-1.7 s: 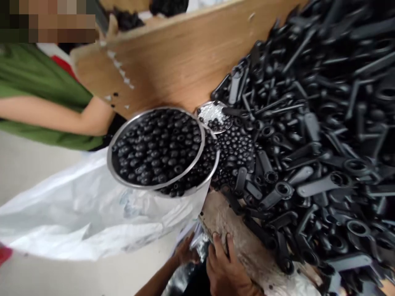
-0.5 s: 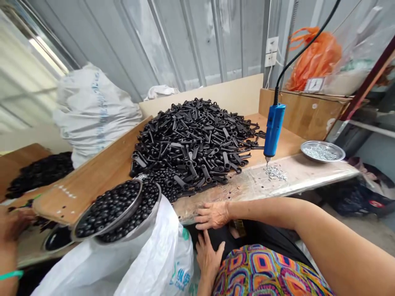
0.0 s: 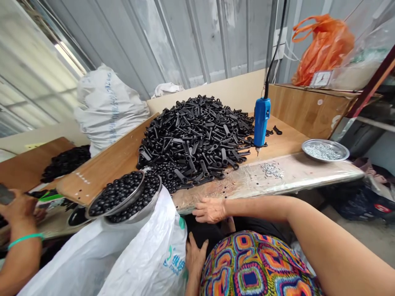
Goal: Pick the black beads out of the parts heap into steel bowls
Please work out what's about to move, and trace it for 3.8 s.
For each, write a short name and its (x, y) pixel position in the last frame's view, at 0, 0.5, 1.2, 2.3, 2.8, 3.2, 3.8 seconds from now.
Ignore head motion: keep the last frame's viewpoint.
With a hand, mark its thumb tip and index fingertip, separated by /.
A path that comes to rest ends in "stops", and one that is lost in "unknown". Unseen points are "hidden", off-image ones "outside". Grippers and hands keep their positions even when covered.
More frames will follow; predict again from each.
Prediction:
heap of black plastic parts: (194, 138) (194, 138) (194, 138) (194, 138) (195, 140) (194, 136) (182, 140)
left hand: (203, 239)/(190, 233) (208, 224)/(200, 214) (215, 227)/(214, 223) (217, 213)/(219, 208) (223, 169)/(215, 156) (219, 159)/(212, 147) (213, 158)/(213, 153)
right hand: (205, 224)/(200, 220) (284, 178)/(282, 173) (286, 170)/(286, 169) (287, 172)/(285, 171) (223, 168)/(224, 149) (214, 157)/(213, 143) (246, 138)/(246, 138)

